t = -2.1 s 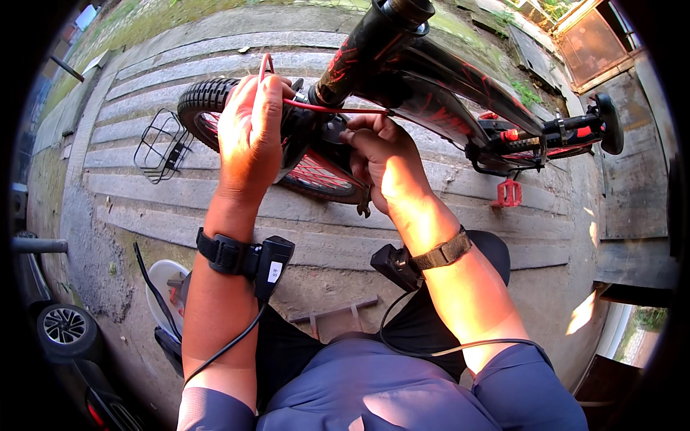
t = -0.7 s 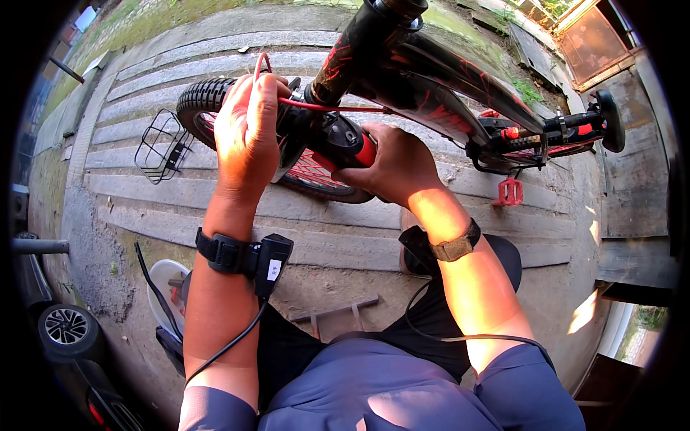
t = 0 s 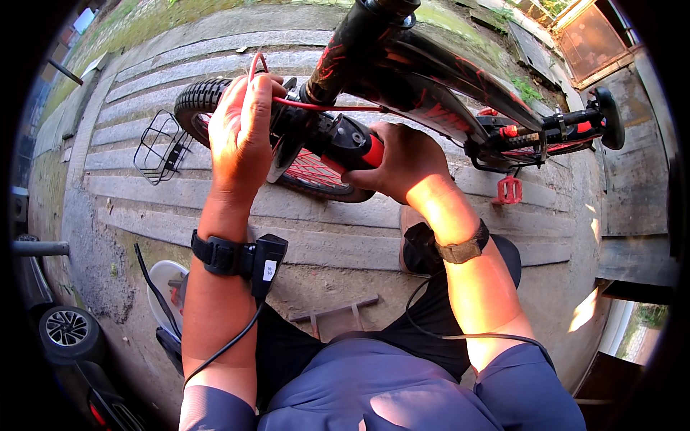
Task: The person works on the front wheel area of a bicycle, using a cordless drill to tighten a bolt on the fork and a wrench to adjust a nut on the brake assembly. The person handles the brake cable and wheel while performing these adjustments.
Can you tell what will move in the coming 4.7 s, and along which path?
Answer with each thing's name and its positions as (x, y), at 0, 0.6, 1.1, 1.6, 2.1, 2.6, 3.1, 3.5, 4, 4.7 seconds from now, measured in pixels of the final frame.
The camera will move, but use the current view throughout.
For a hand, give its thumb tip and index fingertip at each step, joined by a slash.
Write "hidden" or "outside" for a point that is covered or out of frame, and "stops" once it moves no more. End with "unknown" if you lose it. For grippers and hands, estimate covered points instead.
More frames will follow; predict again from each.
black and red plastic mudguard: (357, 145) (371, 167) (352, 193) (333, 211) (331, 214) (334, 212) (338, 211) (338, 213) (339, 212) (343, 204)
dark metal washer: hidden hidden (347, 189) (347, 189) (332, 194) (317, 199) (321, 203) hidden hidden (326, 206)
black brake caliper with red cable: (275, 112) (260, 137) stops
left hand: (262, 79)/(278, 95) (223, 110)/(228, 99) (331, 213)/(303, 171) (341, 223)/(313, 177) (317, 200)/(313, 178) (312, 200)/(317, 180) (314, 209)/(312, 196) (318, 211)/(312, 200) (320, 215)/(311, 209) (313, 207)/(310, 206)
right hand: (354, 178)/(375, 141) (365, 203)/(390, 154) (357, 231)/(376, 181) (342, 240)/(365, 201) (327, 258)/(357, 198) (332, 248)/(361, 196) (343, 242)/(363, 200) (343, 240)/(363, 201) (345, 238)/(363, 199) (337, 232)/(367, 190)

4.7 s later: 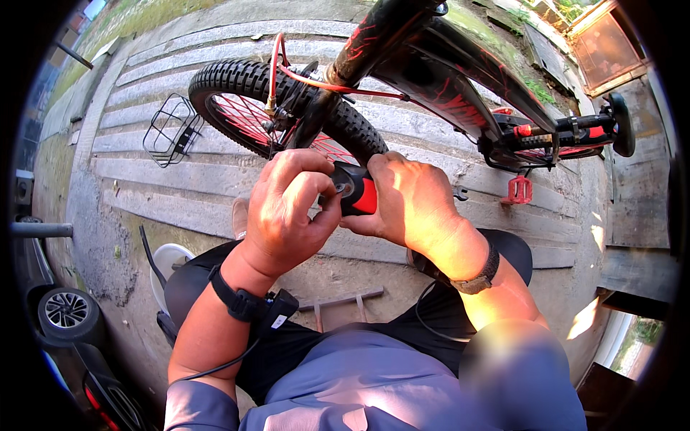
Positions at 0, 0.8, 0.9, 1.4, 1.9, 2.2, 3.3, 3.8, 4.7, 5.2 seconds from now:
black and red plastic mudguard: (358, 191) (351, 192) (349, 192) (344, 185) (325, 186) (155, 164) (203, 282) (197, 280) (188, 276) (178, 271)
small open-ended wrench: (458, 193) (455, 194) (454, 195) hidden hidden hidden hidden hidden hidden (380, 234)
dark metal washer: (344, 190) (305, 173) hidden hidden hidden hidden hidden hidden (147, 251) (251, 220)
left hand: (328, 192)/(326, 190) (305, 177)/(300, 158) (273, 162)/(278, 148) (305, 171)/(296, 180) (273, 167)/(258, 180) (99, 225)/(110, 237) (208, 309)/(213, 312) (200, 301)/(205, 303) (128, 249)/(153, 232) (249, 218)/(259, 191)
right hand: (350, 219)/(382, 179) (347, 226)/(377, 181) (346, 226)/(375, 180) (343, 223)/(361, 168) (333, 214)/(359, 161) (362, 147)/(360, 163) (345, 192)/(354, 192) (353, 192)/(351, 193) (327, 205)/(321, 201) (344, 182)/(338, 186)

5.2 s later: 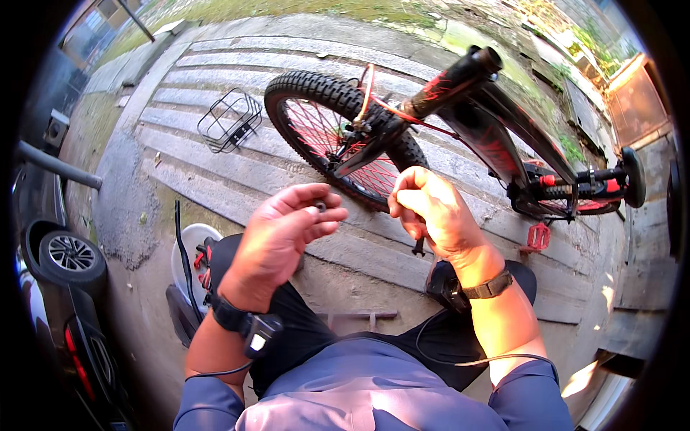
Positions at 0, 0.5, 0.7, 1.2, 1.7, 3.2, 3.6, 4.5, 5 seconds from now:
small open-ended wrench: (419, 241) (407, 258) (413, 248) (483, 192) (493, 195) (394, 244) (392, 244) stops
left hand: (313, 206)/(324, 187) (406, 207)/(428, 193) (419, 194)/(436, 179) (343, 93)/(345, 91) (349, 109)/(351, 103) (204, 149)/(212, 142) (193, 152)/(200, 143) (254, 148)/(256, 144) (257, 151)/(259, 147)
right hand: (400, 193)/(393, 196) (423, 162)/(396, 185) (436, 158)/(411, 175) (492, 137)/(481, 136) (495, 137)/(492, 127) (376, 195)/(362, 199) (378, 196)/(360, 196) (376, 209)/(361, 210) (371, 208)/(358, 211)

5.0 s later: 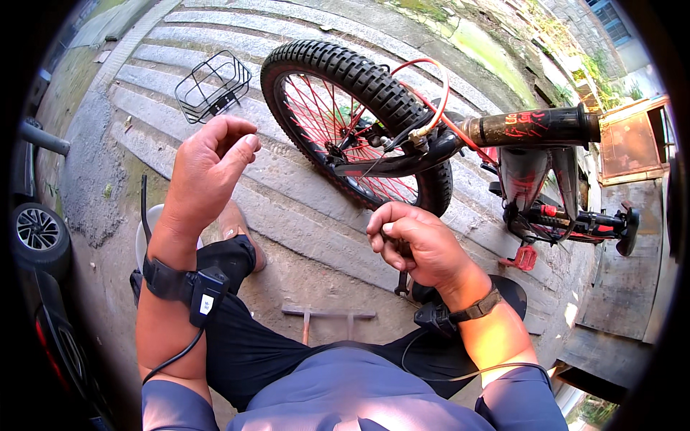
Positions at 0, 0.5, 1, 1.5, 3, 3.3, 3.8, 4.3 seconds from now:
small open-ended wrench: (403, 275) (404, 276) (402, 267) (400, 264) (392, 245) (388, 248) (387, 250) (370, 255)
small silver nut: hidden hidden hidden hidden (382, 212) (380, 218) (384, 216) (365, 213)
left hand: (251, 139)/(253, 132) (260, 140)/(260, 136) (264, 145)/(263, 141) (371, 266)/(363, 248) (386, 281)/(384, 282) (389, 279)/(379, 281) (156, 113)/(179, 100) (206, 270)/(206, 268)
right hand: (387, 227)/(371, 229) (385, 228)/(371, 230) (404, 190)/(371, 222) (430, 173)/(389, 205) (414, 190)/(368, 176) (386, 226)/(358, 185) (389, 224)/(363, 185) (378, 221)/(355, 192)

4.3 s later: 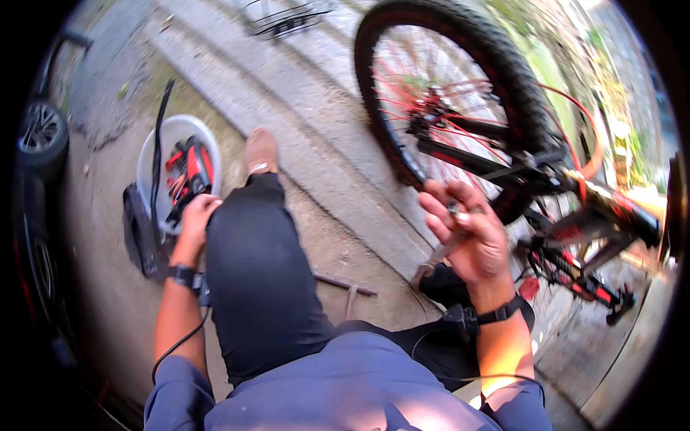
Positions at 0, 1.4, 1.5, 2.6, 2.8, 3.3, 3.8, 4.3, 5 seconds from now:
small open-ended wrench: (443, 250) (370, 249) (369, 250) (383, 261) (402, 266) (481, 290) (524, 276) (524, 271) hidden
small silver nut: (453, 207) (371, 216) (370, 214) hidden hidden hidden hidden hidden hidden
black brake caliper with red cable: (544, 172) (544, 172) (544, 172) (544, 172) (544, 172) (544, 172) (522, 150) (513, 143) (514, 138)
black and red bicycle: (571, 224) (571, 224) (571, 224) (571, 224) (571, 224) (571, 224) (571, 224) (571, 224) (564, 197)
left hand: (220, 203)/(220, 200) (260, 221)/(262, 218) (260, 219)/(262, 218) (216, 199)/(213, 202) (175, 160)/(170, 163) (485, 251)/(502, 247) (524, 167)/(538, 134) (528, 150)/(538, 131) (530, 145)/(535, 129)
right hand: (463, 220)/(449, 180) (389, 205)/(366, 193) (388, 204)/(365, 192) (388, 220)/(365, 211) (400, 222)/(381, 217) (510, 223)/(478, 239) (557, 236)/(544, 229) (558, 227)/(549, 222) (570, 219)/(577, 223)

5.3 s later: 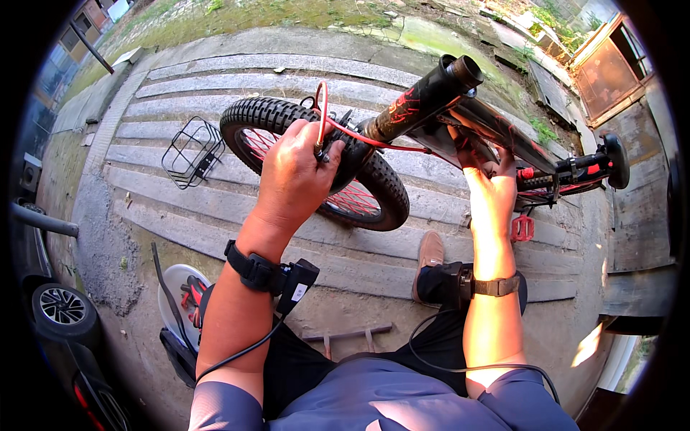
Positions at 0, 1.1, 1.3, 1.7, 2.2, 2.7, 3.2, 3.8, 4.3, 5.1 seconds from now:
small open-ended wrench: hidden hidden hidden hidden hidden hidden hidden hidden (469, 226) (373, 267)
black brake caliper with red cable: (323, 151) (275, 118) (268, 118) (266, 121) (265, 117) (256, 115) (251, 114) (258, 114) (261, 119) (257, 126)
left hand: (336, 145)/(330, 132) (288, 118)/(282, 112) (280, 117)/(276, 112) (279, 119)/(276, 114) (281, 112)/(277, 111) (266, 114)/(260, 113) (248, 113)/(249, 116) (249, 109)/(253, 113) (261, 120)/(262, 122) (297, 195)/(296, 176)
right hand: (456, 153)/(486, 139) (453, 161)/(474, 140) (454, 160)/(476, 139) (455, 158)/(477, 139) (452, 157)/(477, 139) (451, 159)/(473, 139) (455, 157)/(477, 140) (460, 159)/(478, 142) (479, 163)/(486, 142) (387, 216)/(358, 198)

